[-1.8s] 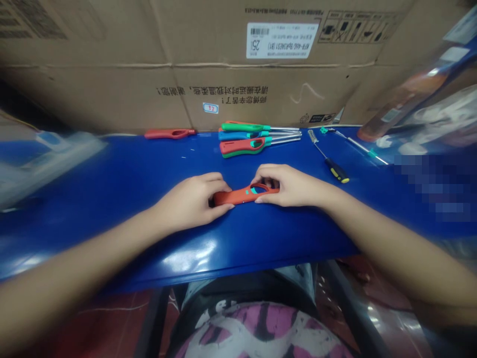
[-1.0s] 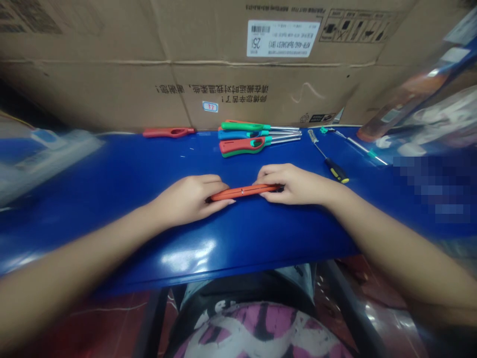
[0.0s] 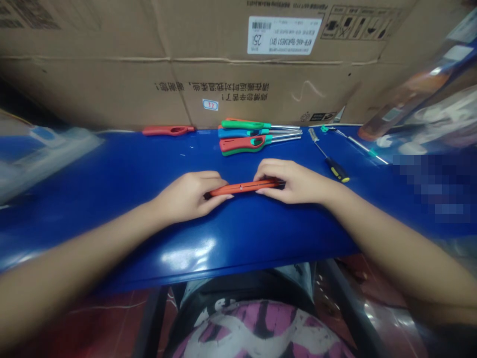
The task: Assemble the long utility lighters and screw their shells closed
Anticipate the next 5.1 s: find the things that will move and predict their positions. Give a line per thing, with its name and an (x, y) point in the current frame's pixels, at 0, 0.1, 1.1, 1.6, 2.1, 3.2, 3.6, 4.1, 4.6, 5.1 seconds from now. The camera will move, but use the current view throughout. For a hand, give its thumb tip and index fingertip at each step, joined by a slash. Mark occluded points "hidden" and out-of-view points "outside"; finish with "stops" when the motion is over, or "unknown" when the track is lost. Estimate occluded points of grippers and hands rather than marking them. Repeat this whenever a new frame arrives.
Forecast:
orange lighter shell half: (241, 186) (241, 186) (239, 186) (261, 167) stops
left hand: (231, 197)/(230, 195) (231, 198)/(230, 195) (235, 200)/(230, 190) (230, 203)/(232, 190) (233, 201)/(248, 197) (233, 200)/(245, 194) (234, 197)/(246, 192) (236, 197)/(245, 189) (236, 196)/(240, 188) (233, 204)/(248, 193)
right hand: (262, 192)/(258, 188) (262, 193)/(259, 189) (258, 185)/(259, 185) (275, 167)/(276, 168) (264, 195)/(260, 198) (274, 188)/(273, 189) (271, 175)/(271, 177) (260, 206)/(245, 190) (263, 191)/(243, 177) (270, 175)/(265, 174)

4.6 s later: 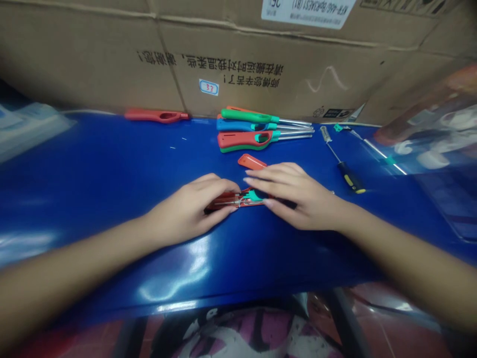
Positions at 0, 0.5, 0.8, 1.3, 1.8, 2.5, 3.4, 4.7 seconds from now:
orange long utility lighter: (244, 200) (252, 198) (254, 196) (253, 196) (255, 195) (254, 198) (248, 198) (246, 188)
orange lighter shell half: (254, 162) (262, 169) (265, 168) (262, 166) (267, 167) (252, 192) (245, 195) (242, 187)
left hand: (234, 207)/(240, 195) (230, 215)/(250, 203) (232, 215)/(254, 203) (232, 216)/(253, 203) (232, 214)/(253, 202) (233, 205)/(244, 188) (235, 208)/(234, 195) (231, 177)/(236, 178)
right hand: (268, 203)/(245, 184) (276, 181)/(270, 180) (273, 183)/(272, 181) (273, 184)/(270, 182) (279, 178)/(278, 179) (269, 186)/(263, 184) (261, 202)/(254, 185) (266, 193)/(256, 179)

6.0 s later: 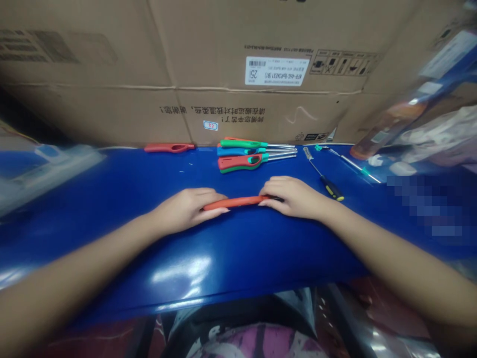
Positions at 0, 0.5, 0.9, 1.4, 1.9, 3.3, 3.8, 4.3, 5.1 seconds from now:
orange long utility lighter: (243, 202) (239, 208) (242, 208) (235, 211) (244, 209) stops
orange lighter shell half: (241, 200) (237, 207) (240, 208) (232, 210) (242, 208) stops
black and yellow screwdriver: (329, 186) (329, 185) (283, 166) (211, 173) (239, 167) (264, 173) (258, 171) (256, 170) (262, 169)
small silver screw: (191, 163) (191, 163) (191, 163) (189, 165) (201, 165) (226, 196) (217, 187) (217, 182) (219, 185)
left hand: (226, 214)/(230, 204) (227, 219)/(232, 198) (230, 216)/(232, 202) (228, 222)/(237, 206) (231, 223)/(238, 208) (229, 203)/(228, 202) (215, 184)/(222, 181) (214, 184)/(221, 181) (225, 191)/(225, 187)
right hand: (260, 205)/(262, 203) (320, 183)/(330, 183) (285, 172)/(287, 171) (209, 176)/(216, 180) (236, 172)/(240, 171) (270, 161)/(277, 170) (267, 161)/(265, 168) (266, 161)/(261, 166) (271, 157)/(269, 165)

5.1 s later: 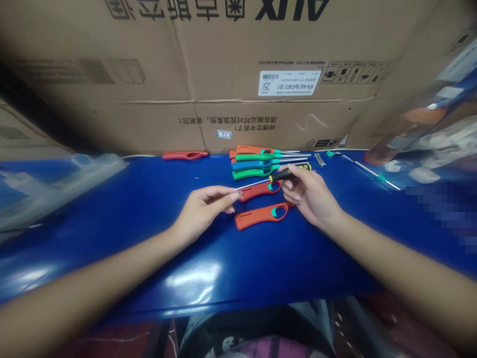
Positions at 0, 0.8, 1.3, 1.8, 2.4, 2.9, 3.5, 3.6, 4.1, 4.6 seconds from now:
black and yellow screwdriver: (279, 176) (284, 179) (288, 187) (282, 182) (274, 193) (293, 176) (280, 186) (279, 187) (263, 189) (259, 190)
small silver screw: (234, 191) (240, 203) (249, 221) (253, 226) (255, 233) (254, 228) (253, 226) (252, 226) (249, 228) hidden
left hand: (241, 197)/(240, 193) (246, 208)/(245, 207) (249, 224)/(251, 228) (253, 232)/(254, 234) (253, 240)/(257, 241) (247, 232)/(254, 209) (256, 241)/(260, 219) (256, 241)/(260, 219) (258, 241)/(261, 221) (257, 241)/(261, 224)
right hand: (287, 164)/(284, 172) (290, 169)/(287, 174) (286, 181)/(291, 176) (277, 193)/(289, 160) (273, 211)/(268, 162) (285, 186)/(309, 133) (271, 205)/(288, 156) (270, 207)/(286, 160) (263, 206)/(258, 165) (248, 201)/(243, 174)

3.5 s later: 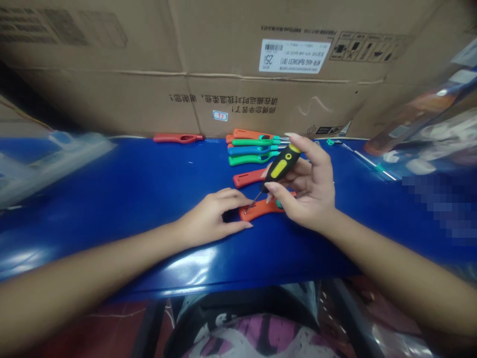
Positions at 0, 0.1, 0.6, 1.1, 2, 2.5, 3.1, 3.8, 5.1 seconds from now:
black and yellow screwdriver: (278, 169) (276, 170) (259, 172) (255, 172) (255, 180) (259, 178) (258, 174) (255, 182) (260, 185)
right hand: (267, 190)/(289, 136) (266, 192)/(286, 139) (259, 191)/(255, 144) (243, 184)/(238, 154) (260, 178)/(233, 155) (255, 180)/(242, 157) (254, 180)/(241, 152) (266, 182)/(235, 169) (249, 196)/(241, 175)

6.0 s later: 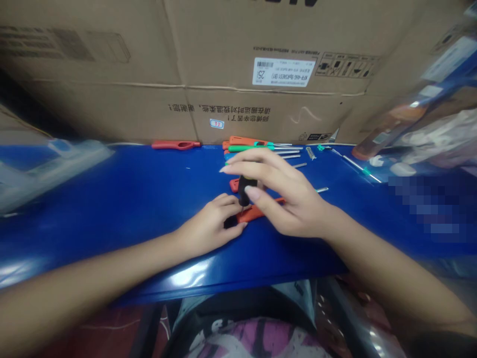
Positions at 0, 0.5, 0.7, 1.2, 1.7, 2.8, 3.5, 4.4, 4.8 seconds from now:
black and yellow screwdriver: (246, 190) (248, 186) (256, 185) (244, 195) (246, 187) (257, 185) (253, 180) (255, 185) (253, 184)
right hand: (248, 195)/(225, 178) (254, 185)/(228, 172) (247, 187)/(240, 172) (250, 193)/(226, 179) (249, 193)/(221, 174) (241, 190)/(232, 174) (247, 182)/(234, 167) (242, 200)/(239, 185) (233, 201)/(239, 182)

